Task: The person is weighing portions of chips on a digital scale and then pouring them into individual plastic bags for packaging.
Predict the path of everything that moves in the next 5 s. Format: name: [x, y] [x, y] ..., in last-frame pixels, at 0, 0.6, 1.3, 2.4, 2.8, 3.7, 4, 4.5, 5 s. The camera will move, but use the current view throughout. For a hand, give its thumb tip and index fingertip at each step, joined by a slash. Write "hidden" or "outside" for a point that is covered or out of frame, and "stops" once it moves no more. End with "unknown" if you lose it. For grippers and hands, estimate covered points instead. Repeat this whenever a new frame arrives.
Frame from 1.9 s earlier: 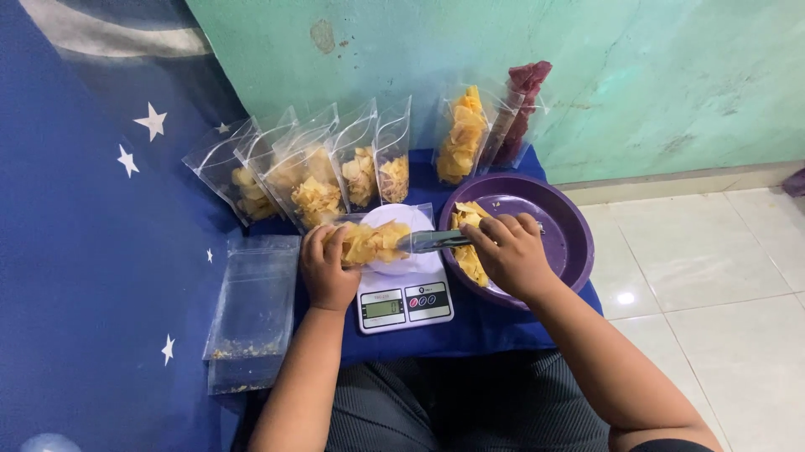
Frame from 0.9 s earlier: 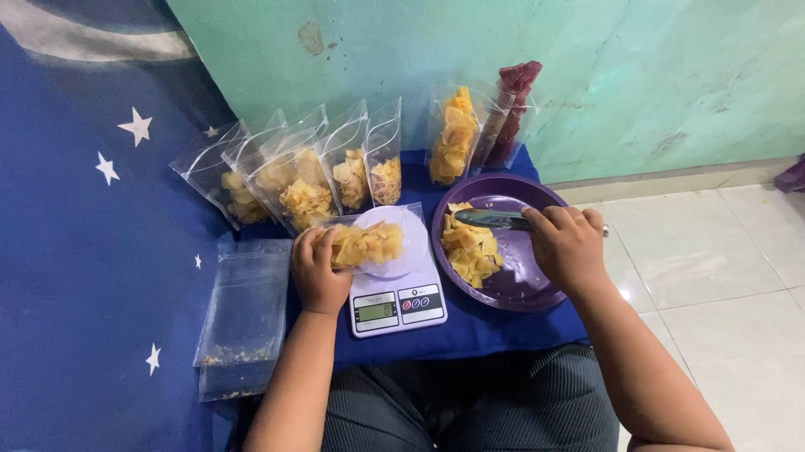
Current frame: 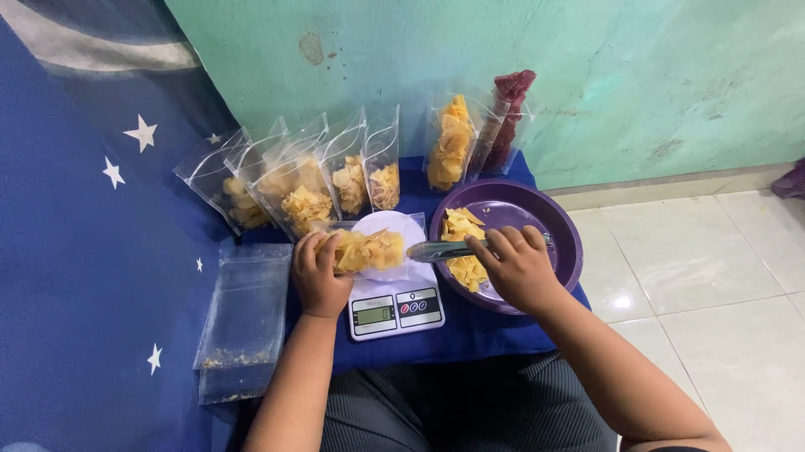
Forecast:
metal tongs: [473, 247] [474, 245] [530, 232] [461, 249] [459, 248] [443, 254] [440, 254] [447, 251] [505, 240]
right hand: [484, 249]/[469, 239] [486, 245]/[474, 238] [541, 242]/[532, 223] [474, 249]/[461, 238] [473, 252]/[457, 241] [459, 255]/[446, 246] [453, 256]/[441, 245] [461, 251]/[450, 243] [519, 241]/[512, 235]

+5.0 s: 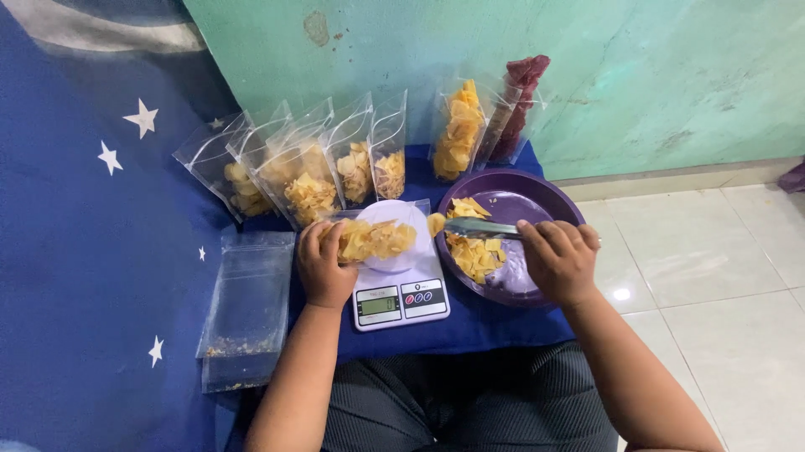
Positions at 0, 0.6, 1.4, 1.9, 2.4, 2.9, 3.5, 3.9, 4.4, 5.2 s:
metal tongs: [513, 231] [515, 235] [481, 235] [479, 235] [480, 233] [484, 235] [548, 221] [561, 222] [554, 211] [513, 220]
clear zip pouch of chips: [374, 236] [375, 237] [375, 241] [375, 241] [376, 241] [376, 241] [372, 239] [372, 238] [371, 236] [392, 212]
left hand: [349, 245]/[345, 225] [349, 249]/[347, 226] [350, 252]/[348, 227] [348, 251]/[349, 228] [349, 252]/[349, 227] [346, 252]/[349, 228] [349, 247]/[346, 225] [347, 247]/[345, 224] [350, 248]/[344, 223] [392, 239]/[369, 224]
right hand: [528, 232]/[521, 225] [530, 237]/[519, 227] [501, 238]/[484, 227] [495, 237]/[482, 228] [495, 238]/[481, 227] [495, 233]/[486, 227] [562, 220]/[550, 213] [573, 224]/[561, 214] [562, 223]/[561, 204] [517, 230]/[529, 218]

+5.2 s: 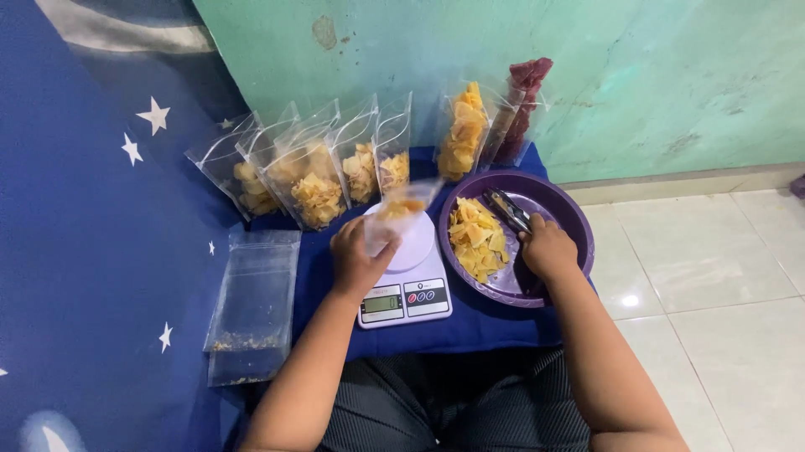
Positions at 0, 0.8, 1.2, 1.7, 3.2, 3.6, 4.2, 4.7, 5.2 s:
metal tongs: [518, 222] [519, 218] [520, 220] [519, 217] [521, 220] [530, 221] [478, 243] [474, 241] [470, 248]
clear zip pouch of chips: [398, 212] [386, 198] [386, 198] [386, 198] [367, 216] [375, 234] [384, 241] stops
left hand: [397, 239]/[374, 224] [315, 218]/[326, 210] [325, 216]/[335, 212] [329, 216]/[339, 214] [366, 243]/[347, 217] [351, 241]/[341, 219] [350, 243]/[354, 225] stops
right hand: [522, 232]/[535, 220] [521, 232]/[535, 218] [522, 232]/[536, 218] [522, 231]/[536, 217] [524, 233]/[537, 217] [529, 238]/[537, 214] [496, 248]/[482, 234] [486, 249]/[479, 232] [483, 253]/[473, 237]

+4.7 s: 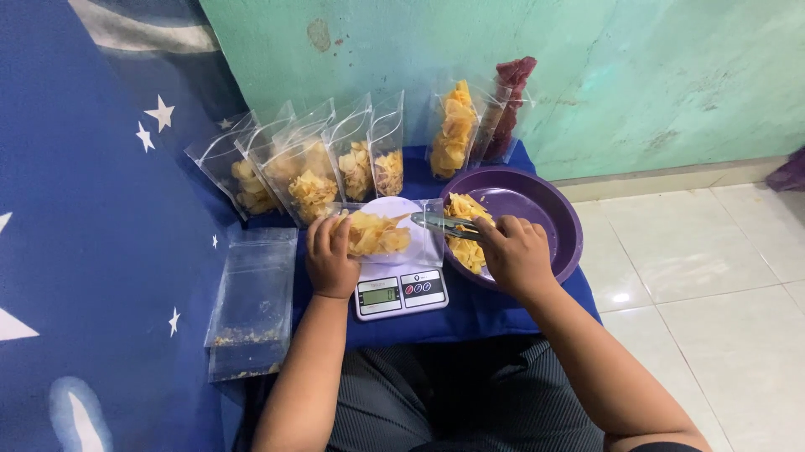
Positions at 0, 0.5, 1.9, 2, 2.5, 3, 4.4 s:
metal tongs: [470, 230] [466, 236] [470, 235] [472, 234] [536, 225] [546, 227] [494, 233]
right hand: [482, 237]/[475, 221] [479, 240]/[469, 226] [480, 241]/[475, 229] [486, 241]/[479, 228] [549, 235]/[538, 219] [561, 243]/[549, 216] [505, 235]/[496, 227]

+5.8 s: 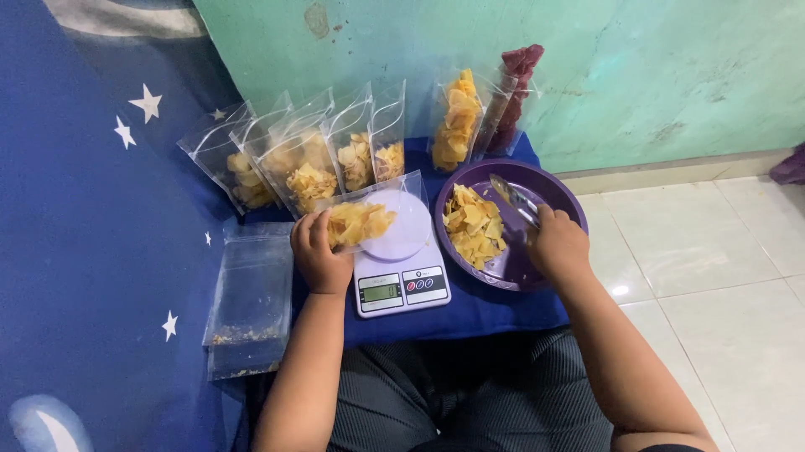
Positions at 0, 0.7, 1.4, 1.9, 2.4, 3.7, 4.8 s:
metal tongs: [531, 212] [534, 227] [534, 227] [534, 227] [534, 227] [516, 218] [522, 218]
clear zip pouch of chips: [366, 218] [326, 209] [377, 207] [387, 212] [401, 205] stops
left hand: [346, 229]/[331, 209] [367, 232]/[335, 215] [391, 247]/[367, 231] [396, 258]/[376, 233] [360, 239]/[358, 217] [329, 227]/[342, 221] [341, 225]/[346, 222]
right hand: [532, 230]/[541, 213] [436, 247]/[438, 243] [438, 245]/[441, 242] [435, 231]/[434, 199] [431, 210]/[430, 209] [520, 232]/[540, 238] [524, 235]/[545, 236]

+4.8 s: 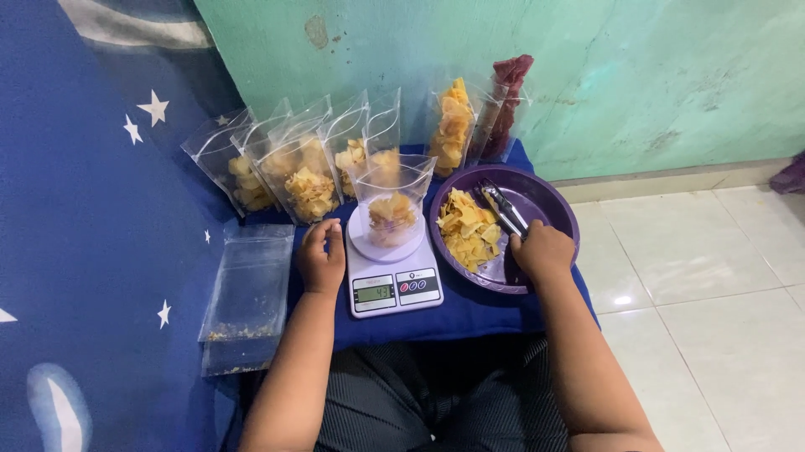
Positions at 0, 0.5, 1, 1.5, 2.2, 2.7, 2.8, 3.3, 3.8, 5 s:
clear zip pouch of chips: [392, 205] [393, 205] [393, 180] [423, 131] [414, 146] stops
empty clear zip pouch: [249, 282] [249, 282] [249, 282] [249, 282] [249, 282] [249, 282] [240, 291] [246, 269] [381, 261] [270, 268]
left hand: [335, 226]/[339, 223] [381, 227]/[356, 199] [373, 198]/[370, 193] [414, 155]/[412, 154] [407, 177]/[392, 173] [302, 254]/[259, 229] [299, 266]/[252, 242] [276, 270]/[279, 246] [399, 292]/[407, 281] [308, 274]/[279, 256]
right hand: [515, 238]/[536, 239] [516, 237]/[537, 238] [516, 234]/[536, 235] [515, 234]/[536, 235] [515, 235]/[536, 235] [514, 236]/[537, 237] [514, 236]/[537, 237] [512, 239]/[536, 239] [440, 260]/[428, 250] [460, 135]/[463, 139]

